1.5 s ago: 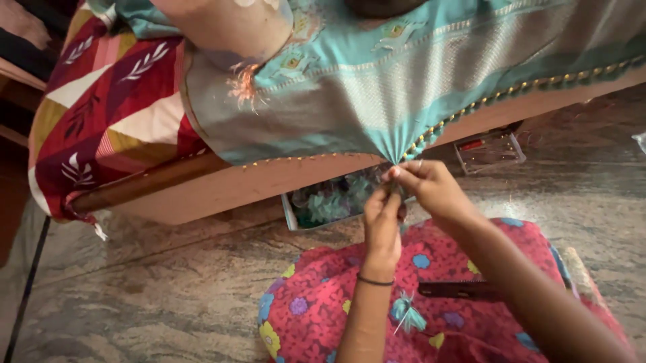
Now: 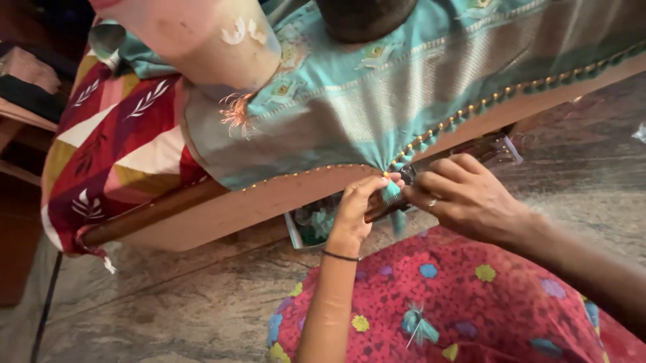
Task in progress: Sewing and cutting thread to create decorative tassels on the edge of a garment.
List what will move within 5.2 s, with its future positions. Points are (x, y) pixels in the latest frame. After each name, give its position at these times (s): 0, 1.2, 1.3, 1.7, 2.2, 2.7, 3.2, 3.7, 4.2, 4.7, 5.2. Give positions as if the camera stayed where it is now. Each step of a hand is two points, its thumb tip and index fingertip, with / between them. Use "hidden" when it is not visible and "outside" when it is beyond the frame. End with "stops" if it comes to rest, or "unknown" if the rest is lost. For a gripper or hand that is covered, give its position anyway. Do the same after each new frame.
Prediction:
dark brown comb: (389, 208) (465, 201) (465, 205) (428, 289) stops
teal saree with beaded edge: (399, 91) (401, 87) (401, 88) (391, 86) (381, 90) (371, 91) (380, 93) (380, 87) (379, 91) (380, 88) (378, 82)
left hand: (381, 179)/(393, 176) (393, 180)/(406, 179) (394, 181)/(406, 181) (394, 195)/(404, 194) (371, 191)/(378, 180) (387, 183)/(393, 181) (383, 186)/(385, 185) stops
right hand: (432, 201)/(407, 187) (439, 193)/(420, 192) (445, 205)/(425, 200) (453, 225)/(445, 215) (397, 191)/(386, 196) (405, 192)/(402, 176) (274, 114)/(272, 111) (280, 110)/(279, 111) (277, 117)/(275, 115) (281, 122)/(279, 123) (276, 120)/(277, 116)

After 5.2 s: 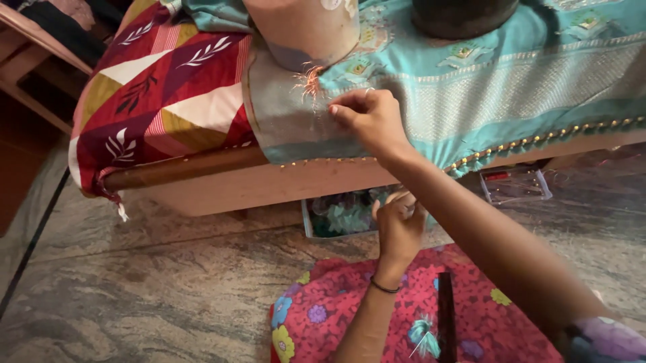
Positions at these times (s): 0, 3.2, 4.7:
teal saree with beaded edge: (444, 93) (466, 91) (439, 105)
teal thread tassel: hidden (439, 191) (419, 221)
thin copper thread strand: (325, 109) hidden (424, 199)
left hand: (426, 200)/(428, 196) (441, 196)/(445, 195) (415, 207)/(422, 204)

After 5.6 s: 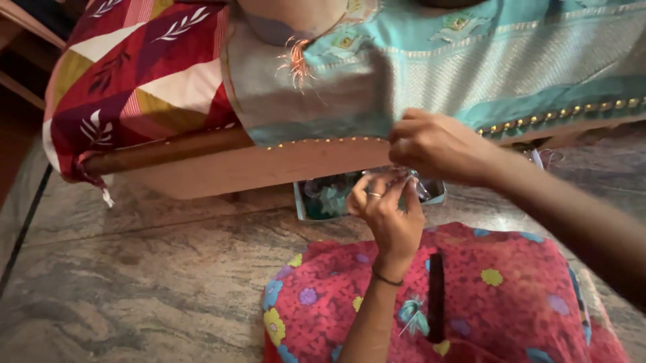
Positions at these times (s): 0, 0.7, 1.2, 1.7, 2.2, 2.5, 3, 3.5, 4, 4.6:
teal saree with beaded edge: (434, 76) (418, 74) (429, 79) (436, 80) (439, 76) (432, 78) (427, 78) (430, 79) (430, 75) (433, 74)
teal thread tassel: hidden hidden (418, 205) (418, 177) (424, 175) (423, 198) (422, 178) (425, 204) (426, 203) (426, 198)
thin copper thread strand: hidden hidden (417, 175) (421, 182) (430, 172) (429, 175) (424, 176) (419, 180) (423, 175) (422, 172)
left hand: (412, 182)/(408, 176) (412, 185)/(409, 182) (413, 183)/(416, 181) (419, 182)/(427, 182) (426, 180)/(419, 176) (425, 179)/(422, 182) (425, 185)/(415, 181) (413, 178)/(411, 175) (419, 180)/(415, 178) (412, 165)/(412, 167)
right hand: (407, 171)/(401, 166) (406, 177)/(396, 172) (426, 180)/(419, 169) (423, 184)/(420, 179) (446, 181)/(435, 168) (438, 173)/(437, 173) (432, 171)/(427, 171) (435, 183)/(432, 181) (429, 182)/(428, 168) (444, 179)/(444, 177)

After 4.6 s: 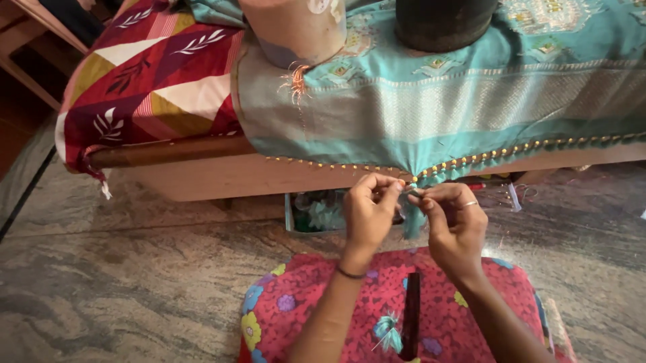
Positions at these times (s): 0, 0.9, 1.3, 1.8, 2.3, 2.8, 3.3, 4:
teal thread tassel: (412, 215) (415, 209) (415, 203) (417, 211) (415, 218) (459, 200) (412, 203) (412, 223)
thin copper thread strand: (410, 191) (413, 181) (415, 182) (419, 187) (418, 183) (452, 174) (431, 179) (418, 193)
left hand: (401, 184)/(401, 186) (407, 183)/(404, 182) (406, 183)/(404, 181) (411, 186)/(408, 186) (407, 179)/(417, 198) (334, 165)/(341, 185) (324, 193)/(318, 194) (416, 199)/(413, 193)
right hand: (429, 198)/(429, 197) (421, 185)/(421, 174) (424, 189)/(426, 178) (428, 192)/(428, 188) (438, 177)/(438, 174) (481, 159)/(481, 160) (450, 180)/(449, 180) (432, 197)/(434, 187)

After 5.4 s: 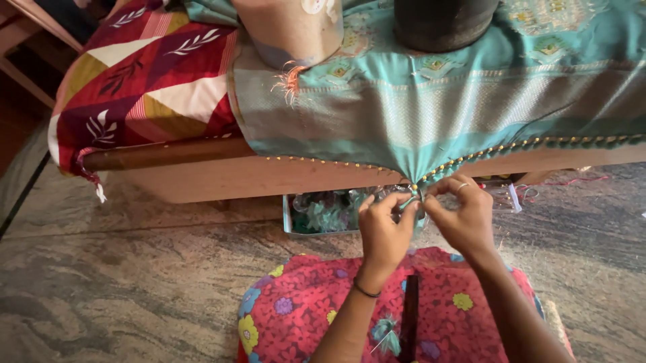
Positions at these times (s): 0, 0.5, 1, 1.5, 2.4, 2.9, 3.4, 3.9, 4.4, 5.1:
teal thread tassel: (412, 203) (411, 204) (412, 227) (409, 207) (411, 211) (415, 212) (419, 228) (414, 218) (412, 205) (421, 212)
left hand: (413, 203)/(411, 197) (415, 206)/(414, 199) (413, 208)/(412, 198) (414, 208)/(415, 202) (414, 210)/(415, 201) (422, 212)/(422, 206) (411, 212)/(414, 215) (411, 207)/(411, 201) (414, 209)/(415, 198) (417, 210)/(425, 197)
right hand: (428, 199)/(432, 195) (425, 203)/(428, 195) (422, 204)/(424, 197) (424, 205)/(421, 198) (423, 209)/(424, 201) (426, 203)/(426, 213) (482, 198)/(466, 204) (444, 217)/(447, 201) (429, 205)/(430, 200) (434, 205)/(437, 202)

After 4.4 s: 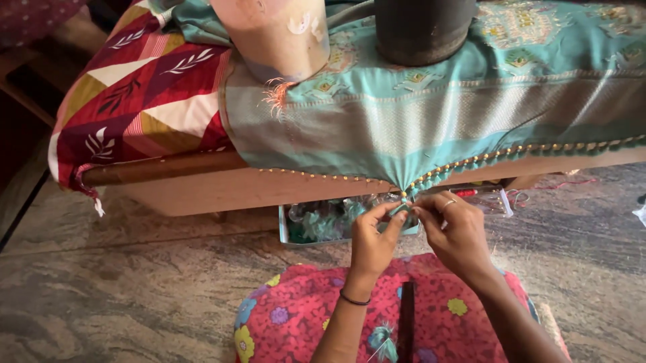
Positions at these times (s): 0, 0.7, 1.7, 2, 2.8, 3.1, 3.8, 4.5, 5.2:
teal saree with beaded edge: (412, 117) (414, 116) (428, 108) (424, 106) (410, 120) (410, 118) (409, 114) (415, 107) (413, 106)
teal thread tassel: (402, 210) (410, 216) (400, 208) (399, 231) (391, 242) (398, 204) (403, 205) hidden hidden
left hand: (403, 214)/(404, 203) (406, 215)/(414, 202) (388, 200)/(404, 200) (393, 204)/(406, 205) (390, 216)/(397, 210) (394, 201)/(405, 200) (394, 204)/(409, 201) (396, 204)/(397, 202) (391, 208)/(394, 205)
right hand: (417, 209)/(418, 204) (422, 209)/(425, 206) (402, 222)/(396, 215) (402, 282)/(396, 279) (395, 202)/(386, 204) (399, 216)/(390, 211) (402, 215)/(391, 213) (321, 121)/(322, 107) (307, 115)/(307, 112)

